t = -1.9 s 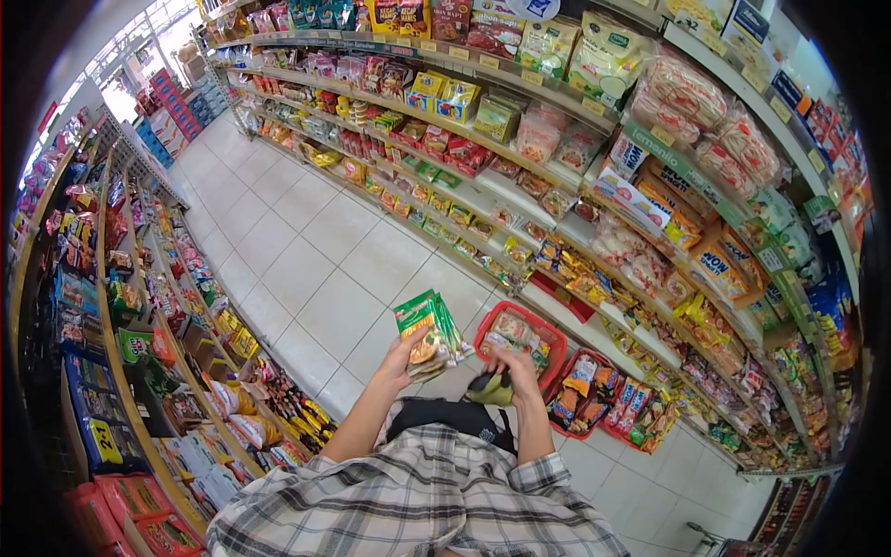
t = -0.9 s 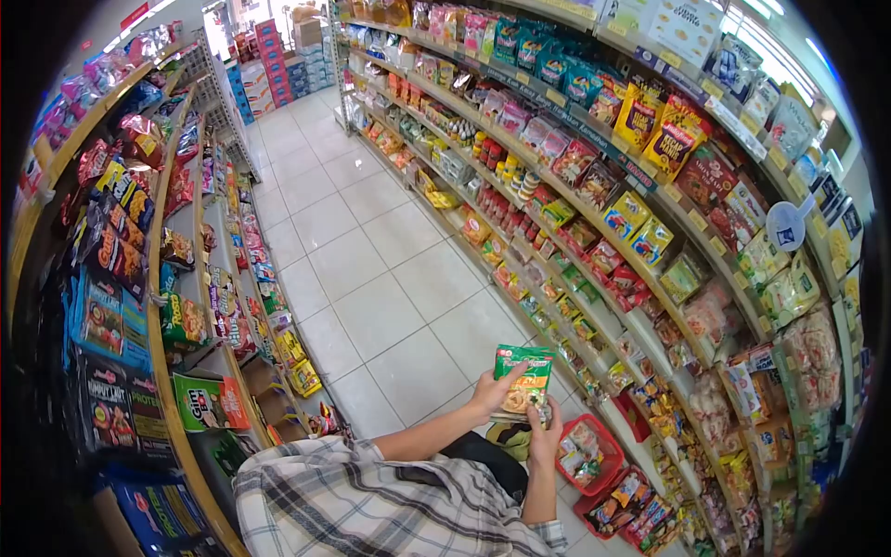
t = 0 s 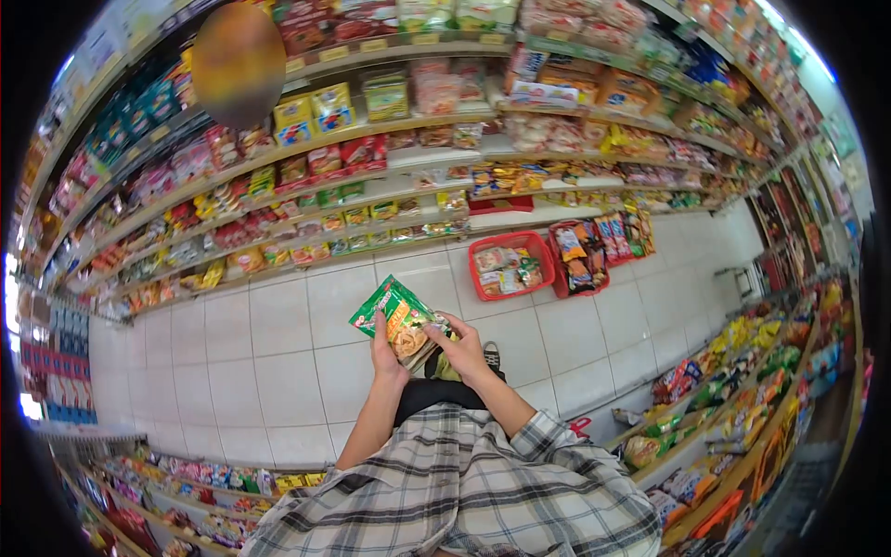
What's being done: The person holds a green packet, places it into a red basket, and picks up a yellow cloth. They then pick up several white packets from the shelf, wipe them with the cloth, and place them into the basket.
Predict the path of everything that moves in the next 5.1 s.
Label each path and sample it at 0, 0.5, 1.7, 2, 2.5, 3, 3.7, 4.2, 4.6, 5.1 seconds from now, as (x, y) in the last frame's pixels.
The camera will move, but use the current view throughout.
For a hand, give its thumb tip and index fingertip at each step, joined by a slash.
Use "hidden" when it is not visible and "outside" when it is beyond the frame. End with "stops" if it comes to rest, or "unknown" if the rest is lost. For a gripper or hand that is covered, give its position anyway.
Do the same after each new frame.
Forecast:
stack of green and yellow seasoning packets: (398, 322) (504, 284) (580, 265) (575, 266) (542, 267) (513, 269) (524, 275) (522, 279) (515, 285) (516, 286)
yellow cloth with black trim: (444, 366) (540, 336) (623, 311) (603, 309) (589, 310) (560, 309) (572, 311) (569, 318) stops
left hand: (379, 314)/(401, 308) (493, 274)/(496, 271) (559, 256)/(572, 255) (553, 257)/(565, 259) (522, 256)/(540, 253) (498, 264)/(514, 260) (512, 270)/(523, 266) (510, 275)/(515, 269) (501, 280)/(513, 268) (528, 284)/(516, 275)
right hand: (428, 329)/(429, 316) (540, 295)/(534, 287) (609, 279)/(603, 265) (600, 286)/(602, 263) (577, 292)/(575, 278) (547, 293)/(549, 291) (558, 293)/(561, 290) (556, 294)/(558, 292) (551, 298)/(552, 296) (552, 297)/(552, 297)

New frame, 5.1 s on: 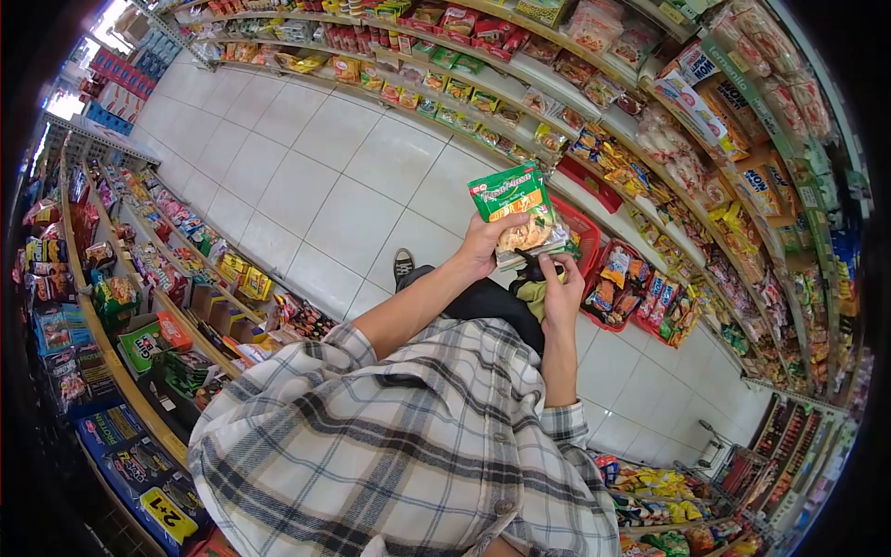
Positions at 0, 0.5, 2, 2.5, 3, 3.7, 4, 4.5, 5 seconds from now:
stack of green and yellow seasoning packets: (517, 213) (510, 213) (426, 249) (428, 242) (430, 235) (484, 75) (488, 70) (493, 80) (497, 78)
yellow cloth with black trim: (535, 290) (536, 289) (428, 269) (430, 263) (432, 253) (479, 102) (496, 94) (502, 105) (491, 178)
left hand: (526, 217)/(525, 203) (512, 215)/(522, 208) (425, 254)/(424, 246) (426, 234)/(426, 232) (428, 226)/(428, 227) (481, 75)/(472, 72) (487, 71)/(485, 62) (479, 83)/(477, 73) (483, 150)/(480, 151)
right hand: (542, 257)/(544, 259) (547, 255)/(546, 257) (423, 255)/(437, 258) (423, 252)/(440, 251) (425, 242)/(438, 243) (485, 81)/(483, 88) (498, 72)/(498, 76) (491, 81)/(508, 83) (516, 171)/(508, 172)

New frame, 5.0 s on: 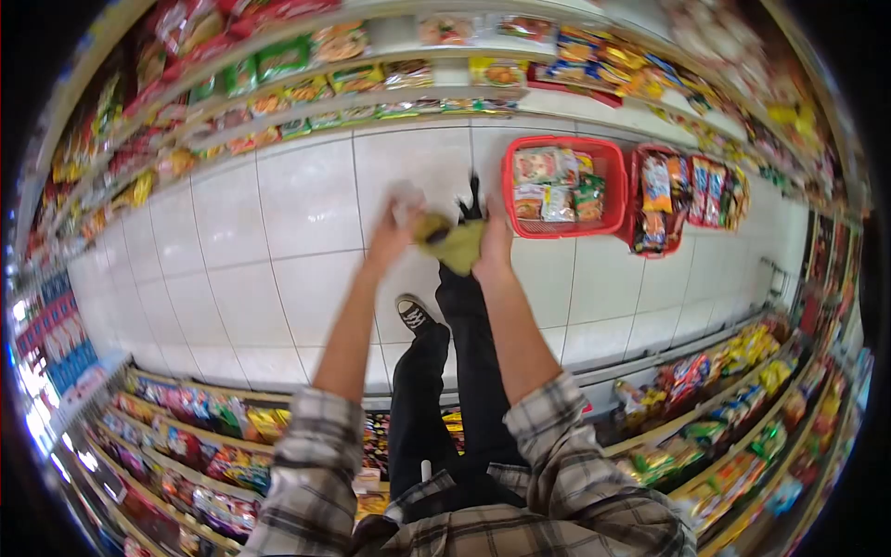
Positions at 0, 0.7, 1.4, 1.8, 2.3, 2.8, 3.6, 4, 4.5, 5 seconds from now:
yellow cloth with black trim: (457, 237) (571, 311) (609, 292) (604, 295) (641, 316) hidden (781, 412) hidden hidden hidden
bunch of green and orange seasoning packets: (590, 191) (590, 191) (593, 186) (600, 189) (717, 225) (807, 433) (808, 477) hidden hidden hidden
left hand: (414, 202)/(407, 189) (592, 206)/(589, 184) (595, 186)/(584, 177) (599, 195)/(592, 191) (712, 238)/(713, 236) (824, 420)/(820, 420) unknown
right hand: (491, 197)/(476, 201) (573, 307)/(572, 299) (607, 287)/(603, 282) (603, 287)/(598, 285) (649, 303)/(646, 295) unknown

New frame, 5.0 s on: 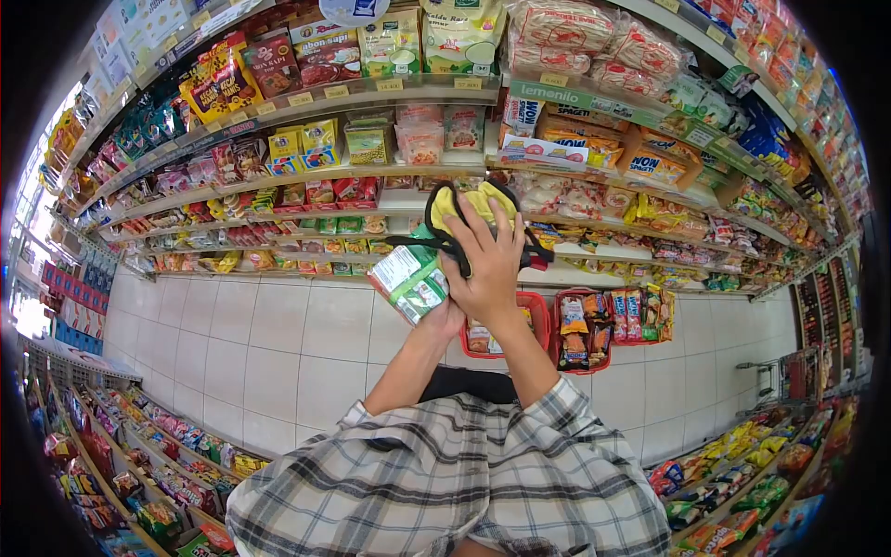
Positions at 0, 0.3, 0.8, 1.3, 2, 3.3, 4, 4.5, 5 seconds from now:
yellow cloth with black trim: (471, 220) (469, 303) (519, 235) (475, 270) (495, 244) (457, 359) (429, 360) (435, 292) (485, 296)
bunch of green and orange seasoning packets: (411, 278) (493, 259) (499, 272) (450, 264) (453, 275) (391, 402) (391, 389) (399, 303) (397, 301)
single green seasoning packet: hidden hidden (424, 325) (424, 325) (424, 325) (431, 363) (417, 351) (404, 296) hidden
left hand: (443, 258)/(456, 241) (439, 250)/(447, 239) (458, 252)/(469, 257) (462, 262)/(477, 251) (439, 253)/(454, 247) (381, 405)/(382, 409) (380, 392)/(378, 390) (379, 322)/(387, 316) (373, 302)/(387, 303)
right hand: (449, 257)/(452, 221) (471, 260)/(496, 245) (523, 262)/(505, 252) (475, 295)/(479, 272) (482, 261)/(501, 231) (444, 356)/(447, 351) (430, 349)/(428, 342) (433, 317)/(417, 303) (497, 284)/(501, 276)

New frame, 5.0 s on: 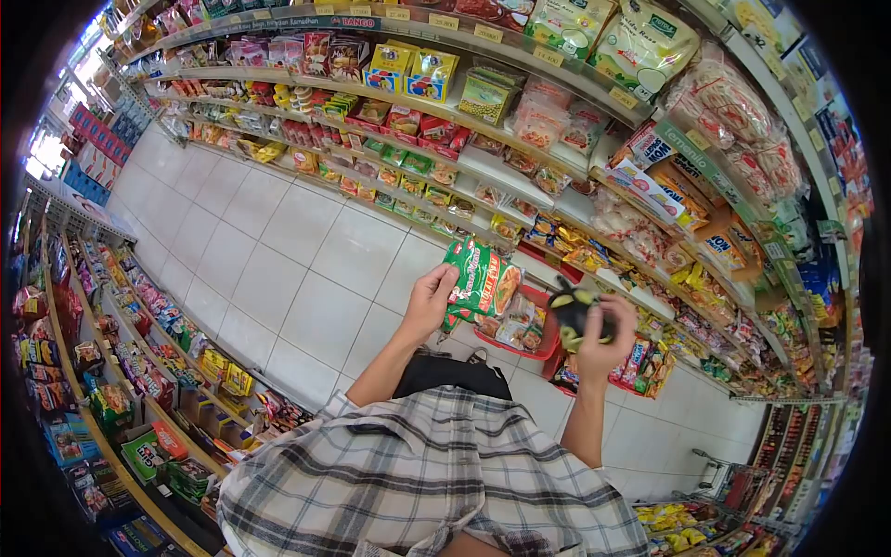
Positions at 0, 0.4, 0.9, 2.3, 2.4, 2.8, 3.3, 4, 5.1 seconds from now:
yellow cloth with black trim: (578, 317) (475, 269) (528, 290) (515, 337) (515, 335) (458, 338) (432, 312) (431, 315) (483, 206)
bunch of green and orange seasoning packets: (480, 280) (450, 266) (502, 265) (458, 263) (466, 285) (443, 284) (433, 295) (432, 317) (505, 179)
left hand: (454, 271)/(467, 277) (480, 281)/(484, 271) (476, 259)/(474, 267) (446, 273)/(444, 267) (452, 271)/(446, 274) (442, 248)/(448, 254) (415, 277)/(401, 263) (412, 292)/(408, 291) (440, 242)/(436, 239)
right hand: (593, 311)/(601, 307) (476, 275)/(498, 260) (545, 269)/(533, 261) (514, 309)/(521, 282) (507, 304)/(514, 263) (447, 297)/(442, 278) (432, 279)/(439, 266) (415, 307)/(422, 303) (478, 184)/(488, 184)

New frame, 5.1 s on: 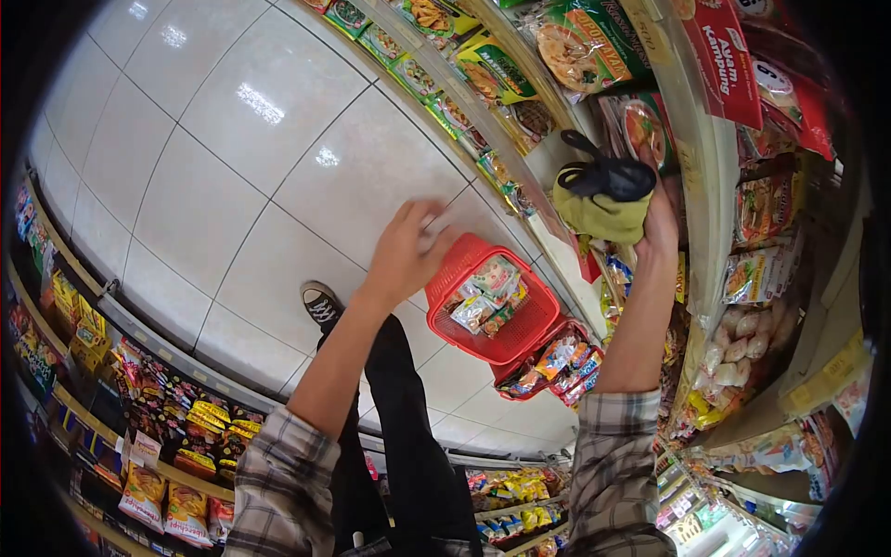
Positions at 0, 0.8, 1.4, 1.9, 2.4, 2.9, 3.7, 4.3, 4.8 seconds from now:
yellow cloth with black trim: (603, 195) (579, 254) (444, 415) (503, 427) (565, 436) (559, 393) (492, 405) (614, 216) (585, 174)
bunch of green and orange seasoning packets: (643, 132) (545, 74) (545, 74) (545, 74) (545, 74) (545, 74) (545, 74) hidden hidden
green and orange seasoning packet: (497, 320) (497, 320) (497, 320) (500, 322) (551, 389) (531, 406) (533, 300) (613, 146) (602, 112)
left hand: (454, 231)/(443, 209) (324, 374)/(316, 364) (471, 398)/(466, 391) (512, 325)/(503, 310) (567, 393)/(567, 379) (560, 425)/(556, 398) (561, 287)/(555, 271) (637, 99)/(635, 68) (651, 68)/(647, 51)
right hand: (643, 154)/(637, 147) (624, 225)/(628, 220) (452, 411)/(449, 408) (460, 414)/(456, 406) (558, 445)/(570, 434) (560, 403)/(558, 386) (532, 387)/(525, 364) (641, 180)/(636, 164) (632, 130)/(648, 134)

